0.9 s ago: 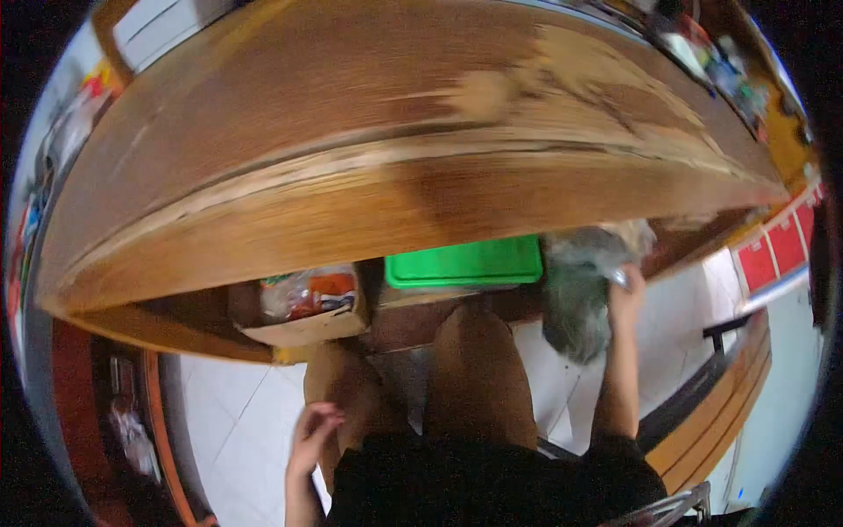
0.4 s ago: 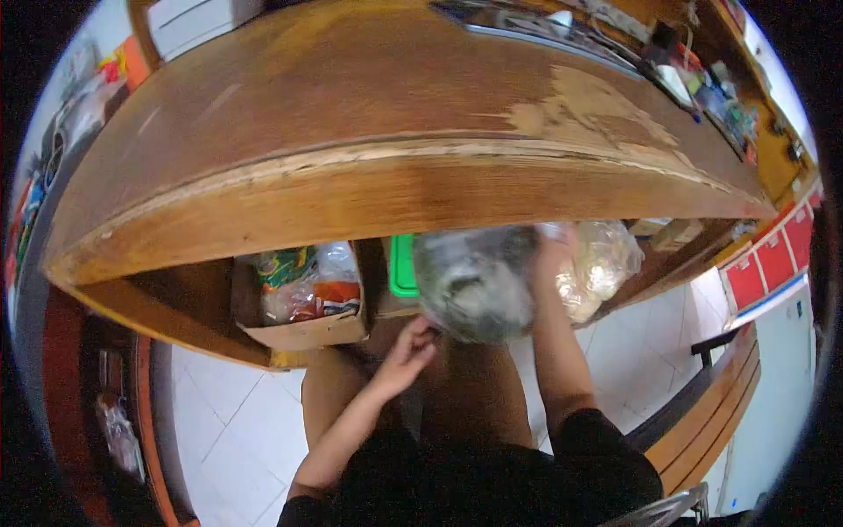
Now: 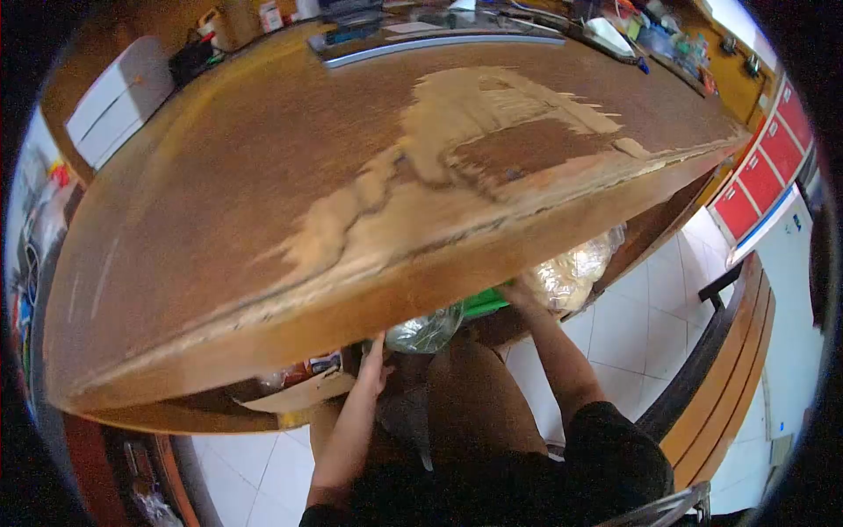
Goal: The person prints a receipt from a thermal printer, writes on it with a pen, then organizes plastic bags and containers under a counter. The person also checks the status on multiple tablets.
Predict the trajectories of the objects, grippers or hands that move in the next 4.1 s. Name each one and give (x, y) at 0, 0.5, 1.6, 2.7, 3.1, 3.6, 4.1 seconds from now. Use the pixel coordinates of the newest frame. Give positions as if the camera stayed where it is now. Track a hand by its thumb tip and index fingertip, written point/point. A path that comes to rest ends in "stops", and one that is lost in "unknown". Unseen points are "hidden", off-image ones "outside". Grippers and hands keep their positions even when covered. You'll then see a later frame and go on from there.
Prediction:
clear plastic bag of green leaves: (424, 328) hidden hidden (346, 328) stops
clear plastic bag of beige food: (572, 274) (572, 274) (572, 274) (546, 261) (551, 260) (565, 290) (488, 367)
left hand: (381, 333)/(377, 336) (381, 344)/(378, 338) (367, 432)/(367, 422) (354, 442)/(354, 431) (348, 433)/(351, 423) (341, 431)/(345, 422) (69, 405)/(39, 363)
right hand: (484, 288)/(496, 258) (455, 280)/(463, 251) (564, 199)/(569, 185) (533, 281)/(554, 258) (550, 272)/(562, 261) (528, 270)/(537, 250) (596, 248)/(598, 135)

